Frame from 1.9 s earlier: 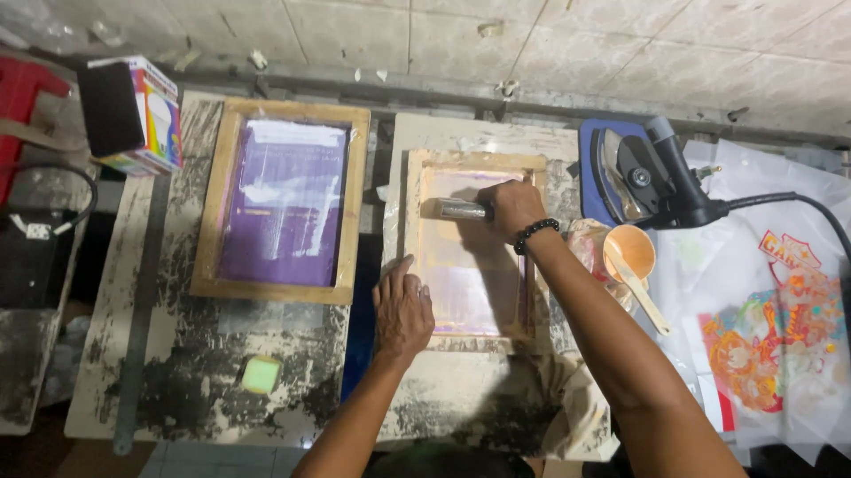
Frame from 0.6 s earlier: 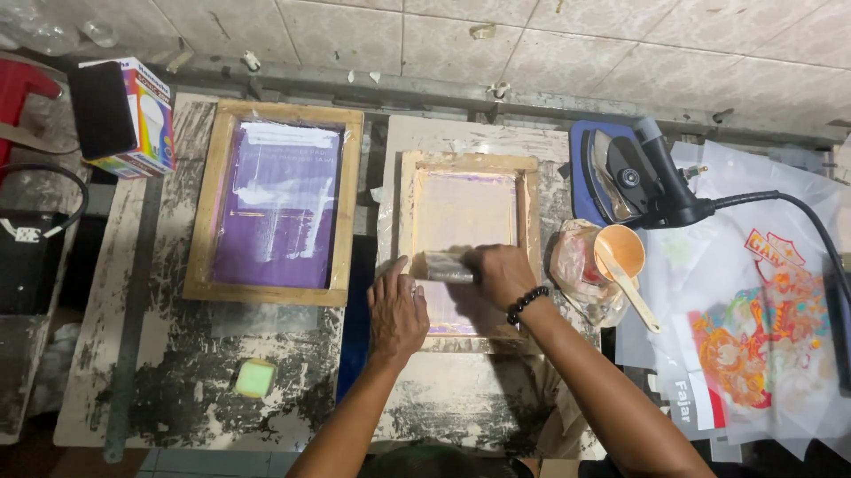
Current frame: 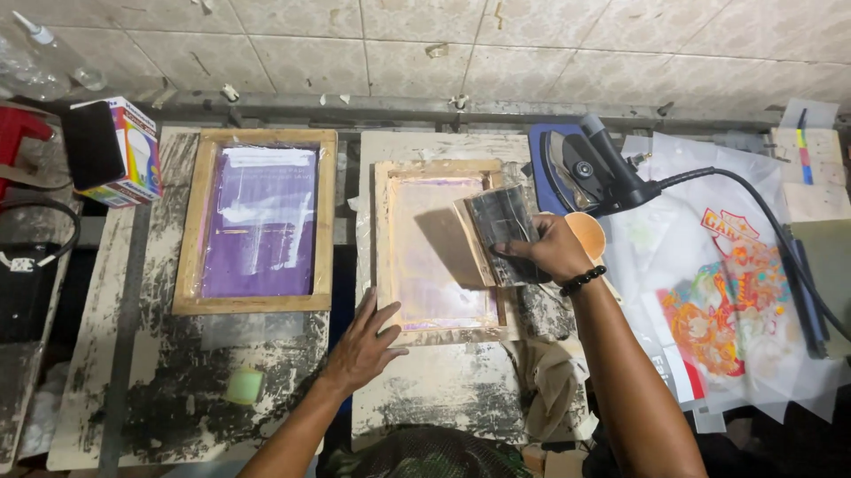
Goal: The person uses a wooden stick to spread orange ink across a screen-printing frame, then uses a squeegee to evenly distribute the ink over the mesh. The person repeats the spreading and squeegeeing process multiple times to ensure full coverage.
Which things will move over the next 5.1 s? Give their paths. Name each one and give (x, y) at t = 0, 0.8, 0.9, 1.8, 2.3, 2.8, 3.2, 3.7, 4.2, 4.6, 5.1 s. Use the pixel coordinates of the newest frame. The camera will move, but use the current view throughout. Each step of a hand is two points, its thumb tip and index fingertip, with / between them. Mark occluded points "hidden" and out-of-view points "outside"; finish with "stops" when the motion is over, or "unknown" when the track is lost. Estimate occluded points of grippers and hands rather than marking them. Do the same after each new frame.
metal-handled squeegee: (503, 236) (527, 168) (512, 184) (438, 223) (438, 211) (437, 208) (438, 203) (443, 253) (440, 220) (439, 263) (439, 242)
wooden screen frame with orange ink: (441, 252) (451, 237) (442, 246) stops
left hand: (408, 347)/(396, 331) (404, 312)/(397, 297) (414, 333)/(406, 317) (417, 290)/(387, 259) (415, 287)/(389, 257) (407, 287)/(390, 257) (407, 289)/(389, 260) (399, 284)/(386, 255) stops
right hand: (491, 251)/(506, 249) (512, 182)/(526, 169) (499, 195)/(514, 185) (443, 229)/(437, 225) (450, 207)/(444, 213) (445, 215)/(442, 214) (456, 206)/(448, 207) (449, 253)/(451, 254) (446, 214)/(441, 213) (454, 271)/(446, 271) (442, 249)/(441, 246)

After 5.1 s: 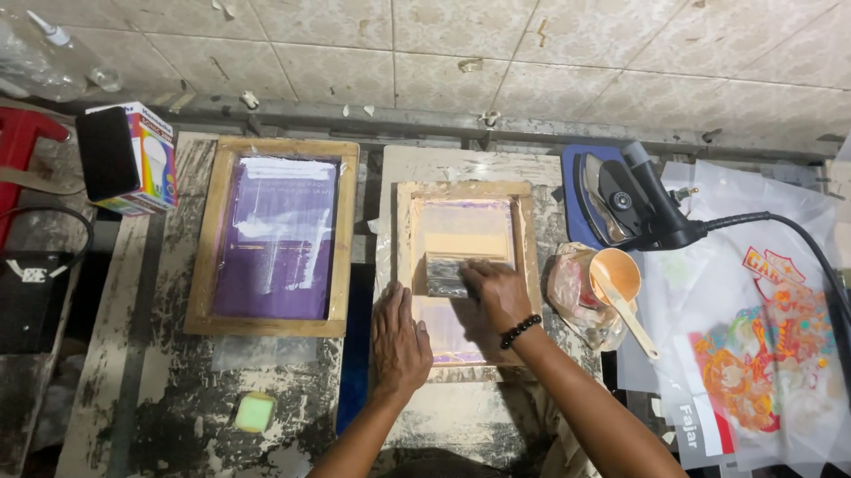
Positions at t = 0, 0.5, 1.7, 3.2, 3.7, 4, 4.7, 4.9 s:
metal-handled squeegee: (461, 274) (460, 266) (462, 275) (607, 287) (578, 299) (555, 289) (460, 239) (460, 271)
left hand: (419, 321)/(410, 289) (420, 323)/(406, 290) (417, 324)/(408, 291) (425, 357)/(427, 331) (421, 384)/(423, 361) (419, 359)/(413, 323) (414, 327)/(415, 312) (413, 326)/(414, 309)
right hand: (464, 282)/(463, 278) (467, 265)/(466, 263) (479, 284)/(477, 279) (598, 293)/(612, 274) (578, 303)/(586, 280) (555, 297)/(563, 281) (467, 245)/(459, 228) (462, 292)/(459, 260)

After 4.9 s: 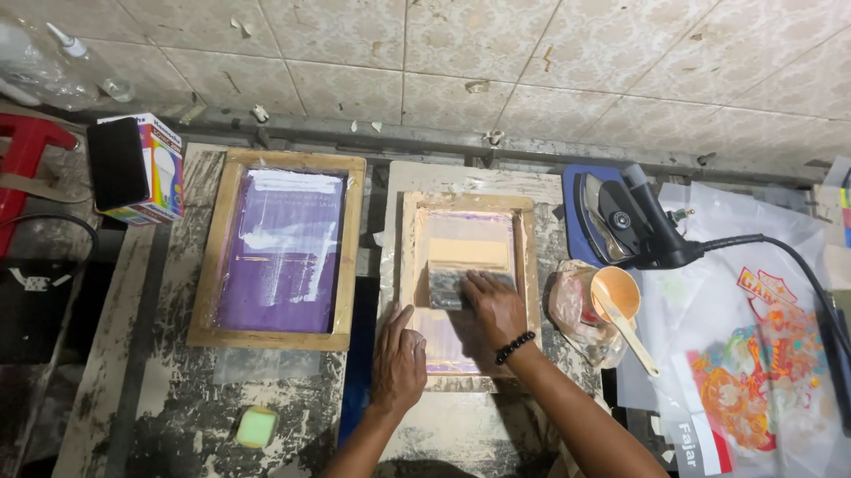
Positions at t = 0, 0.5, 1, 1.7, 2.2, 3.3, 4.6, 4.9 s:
metal-handled squeegee: (464, 285) (462, 265) (465, 264) (466, 308) (467, 293) (469, 299) (463, 239) (461, 286)
left hand: (419, 340)/(419, 323) (420, 340)/(423, 340) stops
right hand: (466, 306)/(464, 275) (470, 256)/(472, 265) (468, 279)/(463, 256) (474, 310)/(471, 306) (470, 304)/(466, 282) (486, 293)/(470, 286) (478, 235)/(467, 233) (466, 282)/(470, 284)

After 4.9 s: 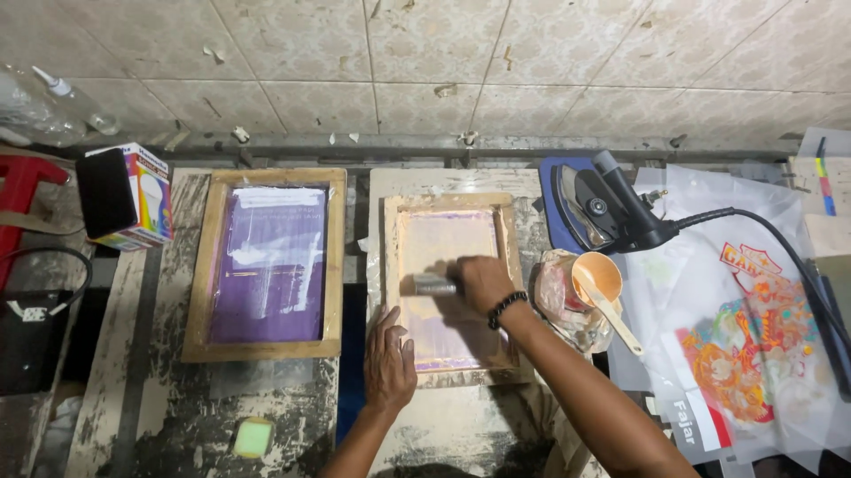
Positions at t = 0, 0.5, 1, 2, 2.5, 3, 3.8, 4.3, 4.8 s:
metal-handled squeegee: (445, 284) (488, 286) (543, 281) (469, 245) (439, 218) (427, 247) (453, 323) (449, 264) (437, 245)
left hand: (407, 340)/(408, 335) (431, 401)/(410, 373) (424, 389)/(411, 370) (419, 378)/(393, 340) (421, 376)/(391, 338) (413, 374)/(393, 341) stops
right hand: (450, 280)/(454, 282) (499, 306)/(494, 296) (530, 296)/(536, 281) (479, 266)/(482, 252) (451, 223)/(455, 230) (441, 253)/(443, 253) (461, 324)/(469, 324) (454, 299)/(445, 257) (445, 248)/(440, 241)

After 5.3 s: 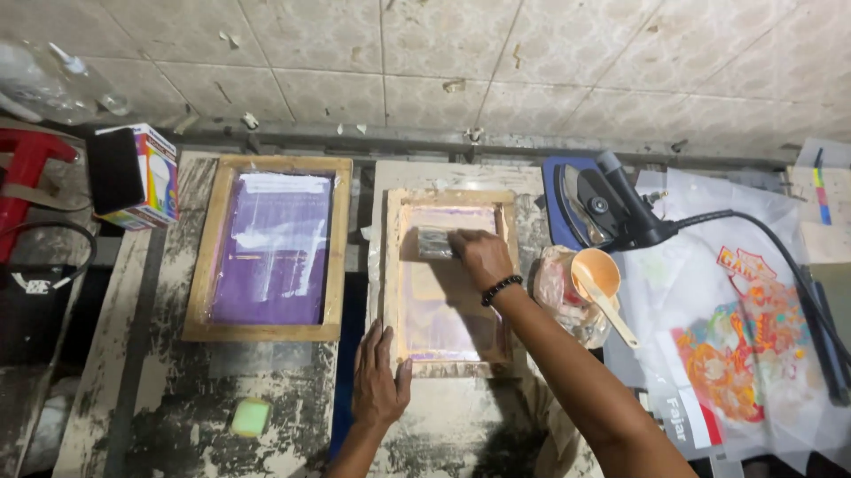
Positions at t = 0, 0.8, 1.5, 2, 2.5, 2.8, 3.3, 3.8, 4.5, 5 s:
metal-handled squeegee: (448, 243) (453, 310) (442, 224) (453, 282) (450, 253) (448, 249) (449, 238) (448, 221) (438, 256) (449, 313)
right hand: (456, 247)/(449, 238) (458, 311)/(467, 315) (457, 223)/(450, 221) (466, 283)/(455, 266) (462, 247)/(453, 246) (460, 246)/(460, 250) (463, 235)/(456, 234) (461, 219)/(461, 221) (448, 261)/(448, 256) (459, 317)/(443, 299)

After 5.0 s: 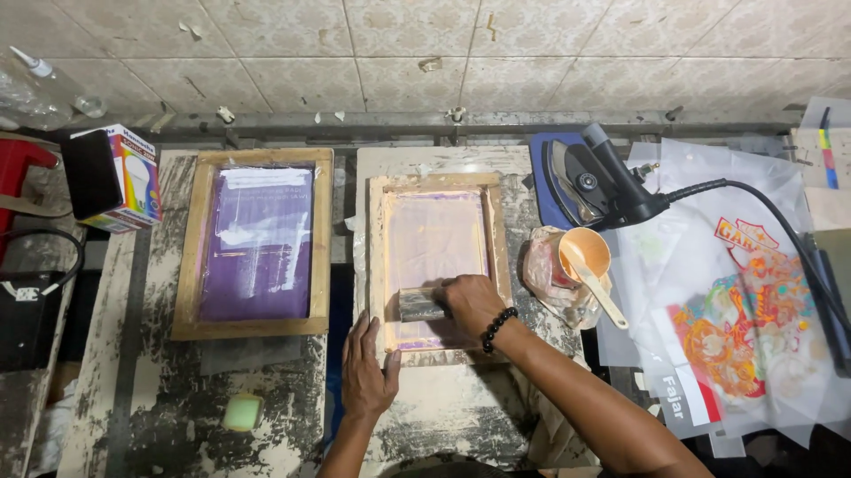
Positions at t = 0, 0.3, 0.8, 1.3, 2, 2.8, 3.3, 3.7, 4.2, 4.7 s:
metal-handled squeegee: (432, 303) (443, 291) (481, 270) (501, 289) (528, 230) (495, 279) (454, 295) (440, 309) (423, 301) (420, 290)
wooden screen frame with orange ink: (437, 268) (437, 268) (437, 268) (435, 269) (452, 250) (440, 274) stops
flat wooden stick: (594, 284) (594, 284) (594, 284) (594, 284) (594, 284) (594, 284) (594, 284) (590, 278) (562, 321) (511, 357)
left hand: (395, 349)/(376, 318) (396, 351)/(375, 319) (417, 367)/(372, 325) (399, 369)/(397, 344) (393, 328)/(389, 301) (467, 388)/(456, 366) (423, 310)/(427, 295) (408, 280)/(401, 284) (392, 270)/(391, 269) (390, 256)/(384, 256)
right hand: (443, 306)/(426, 288) (445, 314)/(447, 294) (484, 276)/(513, 247) (511, 295)/(504, 286) (546, 238)/(544, 223) (513, 283)/(509, 263) (467, 389)/(473, 372) (602, 311)/(606, 287) (600, 357)/(589, 347) (569, 374)/(548, 338)

